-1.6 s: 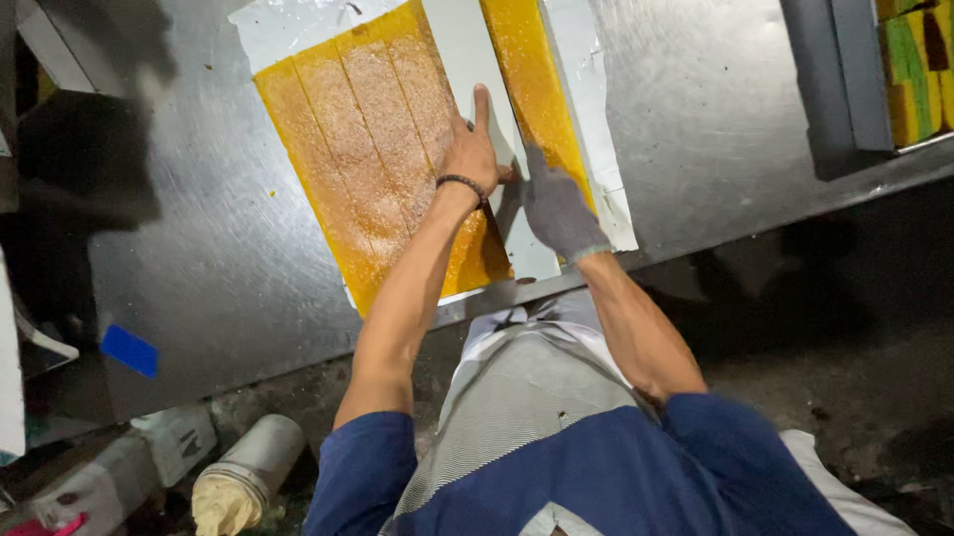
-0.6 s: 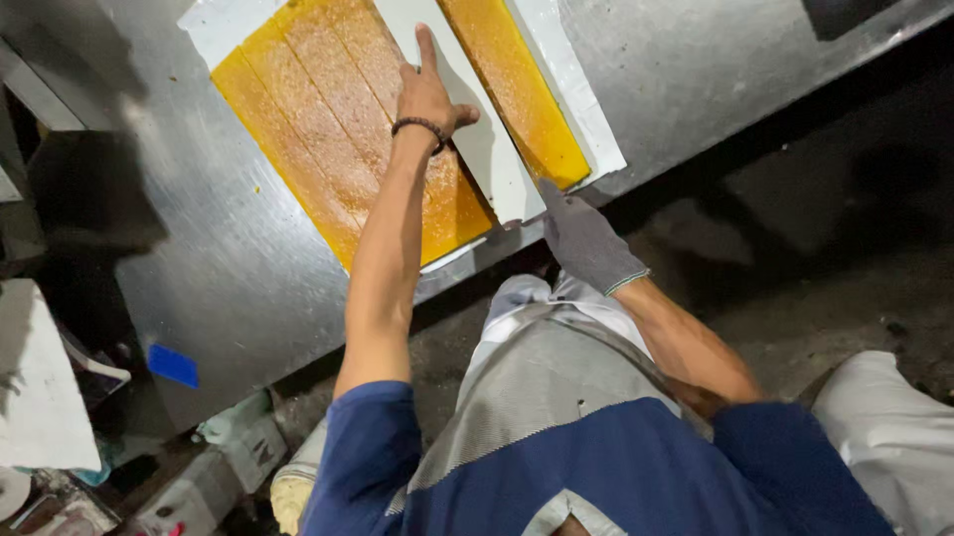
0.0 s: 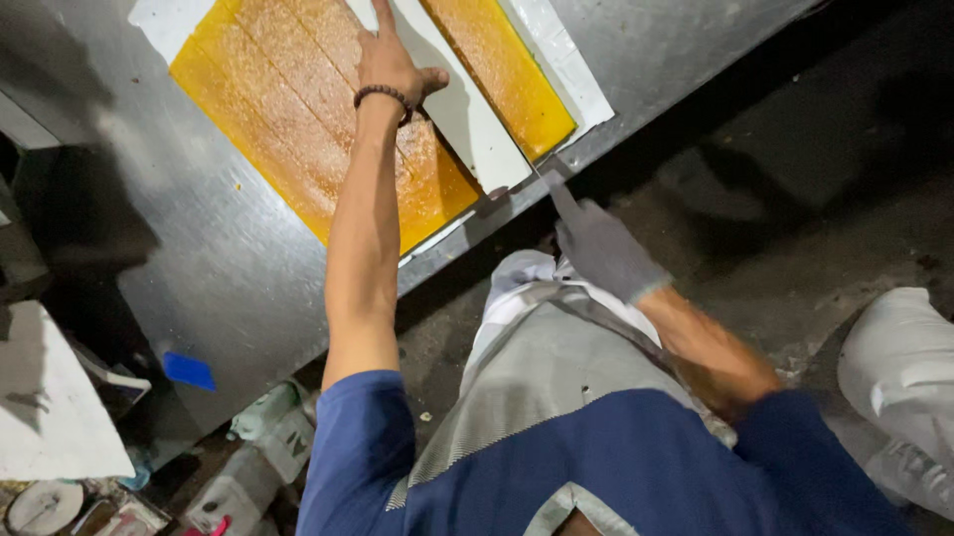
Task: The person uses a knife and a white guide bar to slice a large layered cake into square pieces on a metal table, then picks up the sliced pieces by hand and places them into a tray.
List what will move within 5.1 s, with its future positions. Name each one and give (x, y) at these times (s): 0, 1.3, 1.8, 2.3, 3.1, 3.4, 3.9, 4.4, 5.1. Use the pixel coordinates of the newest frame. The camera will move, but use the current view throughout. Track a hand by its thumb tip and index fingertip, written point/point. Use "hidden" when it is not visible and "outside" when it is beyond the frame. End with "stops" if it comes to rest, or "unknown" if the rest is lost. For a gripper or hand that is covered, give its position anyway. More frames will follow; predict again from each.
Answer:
long kitchen knife: (538, 173) (581, 79) outside outside (520, 207) (502, 177) (543, 214) (415, 181) (385, 194)
white guide bar: (447, 86) (385, 47) (385, 47) (385, 47) (385, 47) (385, 47) (423, 133) (288, 234) (317, 168)
large yellow layered cake slab on white liner: (365, 82) (365, 82) (365, 82) (345, 106) (398, 85) (347, 84) (335, 93) stops
left hand: (442, 80)/outside (405, 106)/(395, 102) (266, 235)/(268, 223) (254, 169)/(231, 168) outside (342, 55)/outside (425, 153)/(424, 112) (304, 220)/(218, 196) (319, 168)/(255, 146)
right hand: (560, 232)/(558, 177) (569, 175)/(587, 168) (554, 38)/(550, 9) (501, 72)/(481, 43) (470, 253)/(486, 221) (452, 264)/(467, 227) (511, 236)/(528, 209) (422, 262)/(427, 250) (395, 268)/(405, 252)

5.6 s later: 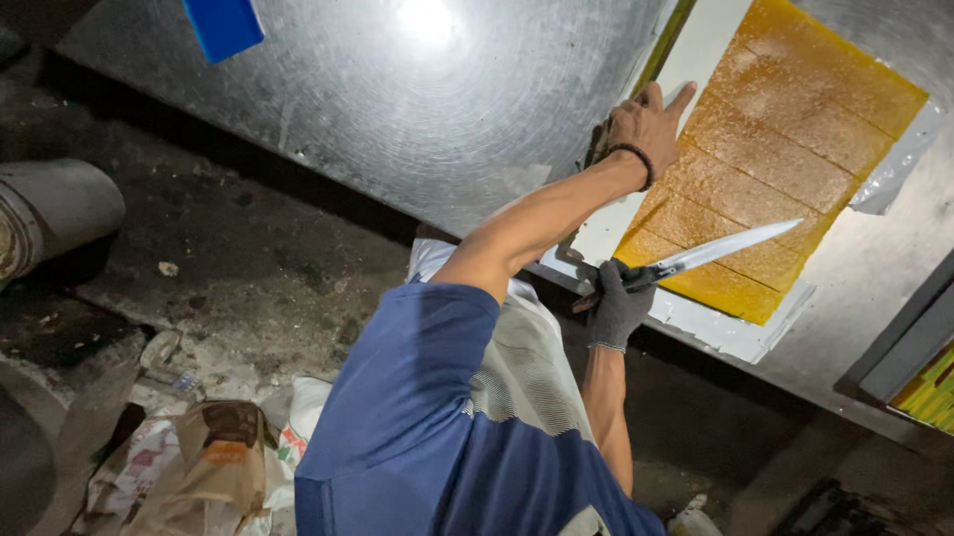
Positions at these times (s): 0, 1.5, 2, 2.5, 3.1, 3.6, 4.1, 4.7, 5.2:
long kitchen knife: (707, 253) (699, 238) (704, 216) (680, 194) (679, 182) (690, 163) (712, 47) (718, 35) (727, 39)
white guide bar: (660, 122) (639, 123) (682, 112) (718, 108) (648, 75) (680, 64) (925, 110) outside outside
left hand: (664, 140)/(691, 81) (659, 125)/(701, 72) (655, 158)/(693, 78) (650, 151)/(688, 65) (643, 138)/(676, 53) (632, 147)/(662, 66) (622, 151)/(666, 69) (619, 143)/(675, 64) (625, 153)/(672, 65)
right hand: (607, 263)/(625, 269) (604, 257)/(622, 266) (624, 255)/(636, 265) (596, 242)/(615, 250) (586, 236)/(604, 244) (627, 225)/(644, 227) (668, 114)/(697, 86) (670, 92)/(704, 68) (682, 90)/(707, 72)

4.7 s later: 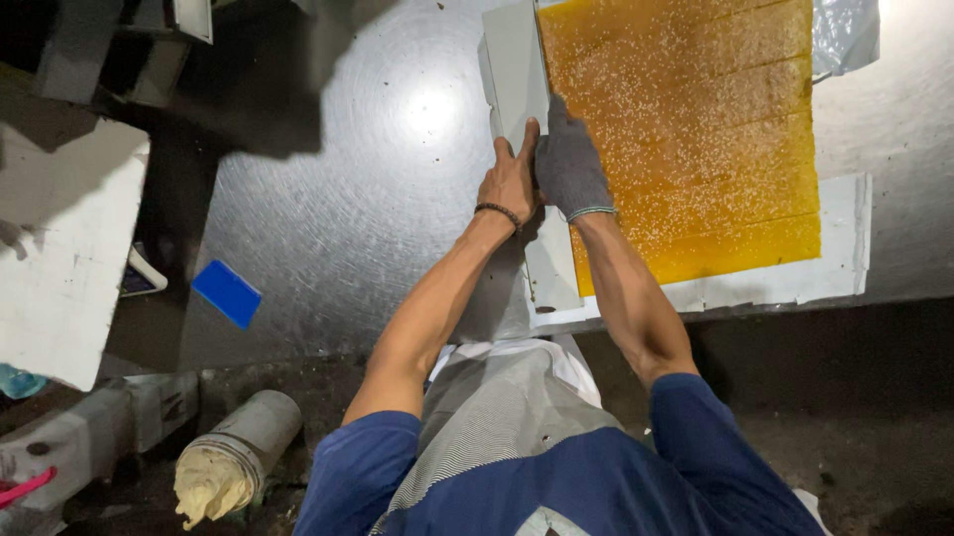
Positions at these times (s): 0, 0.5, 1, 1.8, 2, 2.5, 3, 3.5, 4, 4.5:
long kitchen knife: (546, 67) (548, 69) (551, 101) (561, 162) (569, 201) (575, 226) (591, 281) (592, 287) (597, 316) (629, 365)
white guide bar: (532, 155) (534, 159) (529, 154) (527, 167) (529, 171) (533, 186) (540, 187) (534, 187) (529, 183) (532, 178)
left hand: (543, 198)/(531, 113) (552, 202)/(529, 116) (533, 184)/(525, 105) (541, 190)/(521, 100) (541, 187)/(519, 100) (544, 183)/(529, 118) (549, 177)/(526, 126) (541, 159)/(511, 138) (532, 151)/(500, 145) (538, 143)/(508, 140)
right hand: (544, 135)/(563, 93) (545, 131)/(562, 98) (546, 172)/(566, 128) (559, 221)/(569, 188) (567, 254)/(581, 215) (573, 284)/(582, 250) (588, 333)/(598, 295) (592, 335)/(602, 299) (595, 365)/(604, 327) (627, 433)/(642, 401)

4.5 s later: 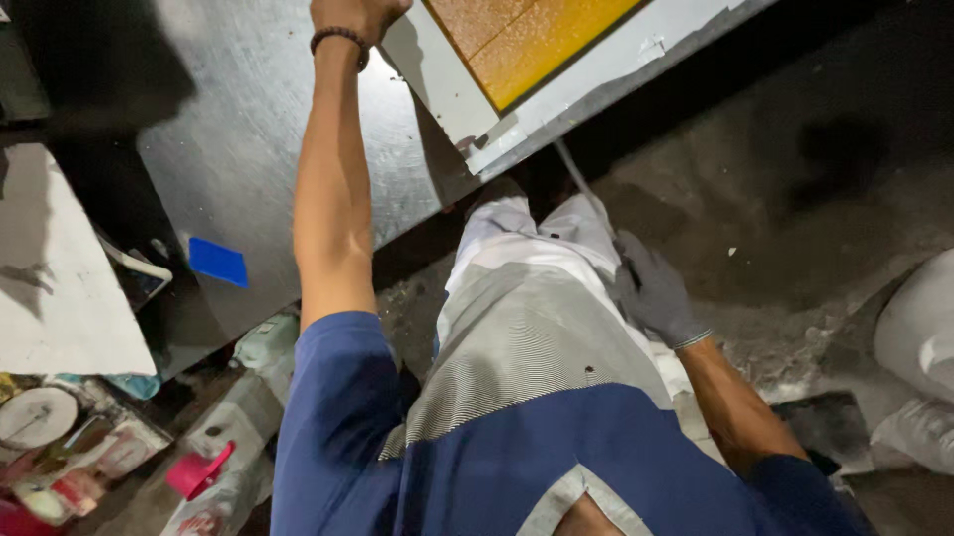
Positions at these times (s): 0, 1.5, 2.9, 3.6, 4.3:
long kitchen knife: (590, 201) (545, 8) outside outside outside
white guide bar: (423, 48) outside outside outside outside
left hand: (405, 2)/(378, 17) outside outside outside outside
right hand: (610, 269)/(617, 232) (511, 112)/(525, 103) (504, 106)/(515, 96) outside outside

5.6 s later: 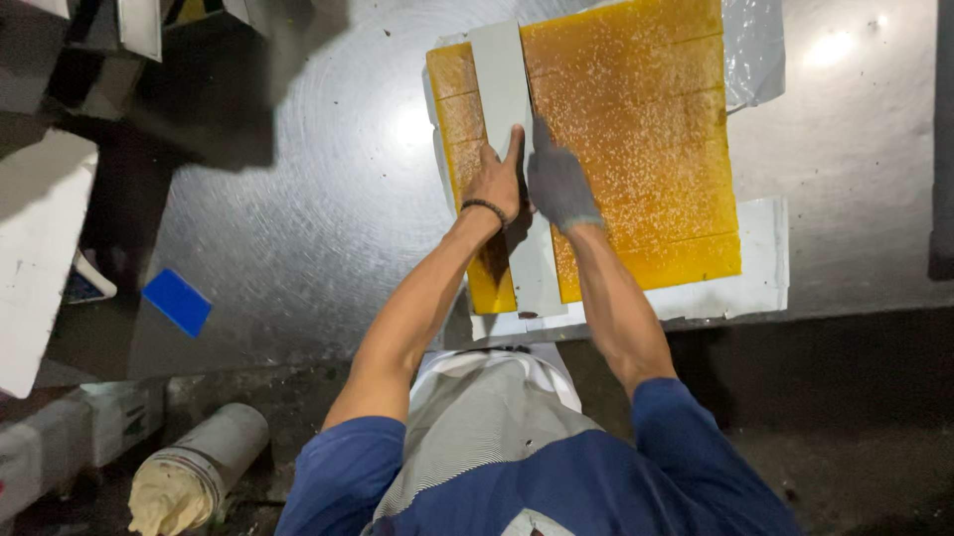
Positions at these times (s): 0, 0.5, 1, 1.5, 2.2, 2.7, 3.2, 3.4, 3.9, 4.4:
long kitchen knife: (531, 97) (534, 110) (543, 178) (545, 194) (557, 274) (554, 283) (561, 322) (555, 311) (597, 369) (598, 345)
white guide bar: (517, 168) (516, 167) (511, 161) (511, 169) (508, 183) (509, 185) (504, 176) (503, 181) (497, 159) (497, 158)
left hand: (526, 207)/(515, 125) (502, 182)/(515, 119) (527, 212)/(509, 123) (526, 207)/(506, 119) (518, 204)/(496, 118) (513, 200)/(491, 117) (508, 198)/(486, 113) stops
right hand: (537, 158)/(544, 116) (537, 168)/(543, 130) (549, 233)/(553, 192) (550, 248)/(554, 205) (559, 321)/(568, 282) (558, 335)/(564, 298) (562, 375)/(567, 336) (554, 353)/(562, 319) (594, 424)/(612, 389) (598, 398)/(617, 362)

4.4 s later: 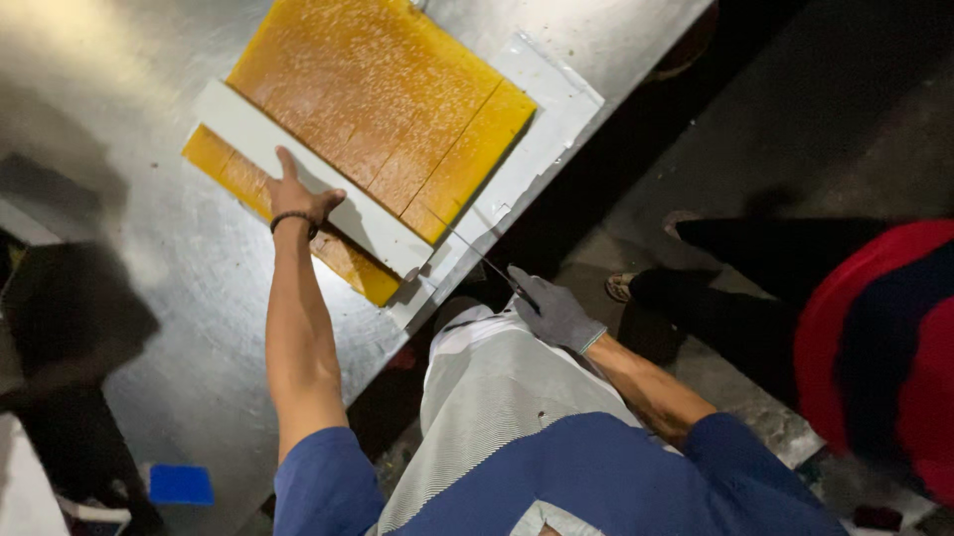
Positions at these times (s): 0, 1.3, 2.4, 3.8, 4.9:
long kitchen knife: (489, 264) (484, 251) (417, 179) (430, 156) (301, 92)
white guide bar: (315, 179) (321, 195) (357, 173) (380, 163) (345, 157)
left hand: (345, 198)/(274, 146) (350, 212)/(284, 163) (361, 147)/(298, 124) (377, 141)/(339, 130) (377, 168)/(309, 126)
right hand: (518, 305)/(514, 266) (521, 295)/(516, 256) (425, 251)/(445, 247) (423, 234)/(437, 232) (342, 136)/(327, 102)

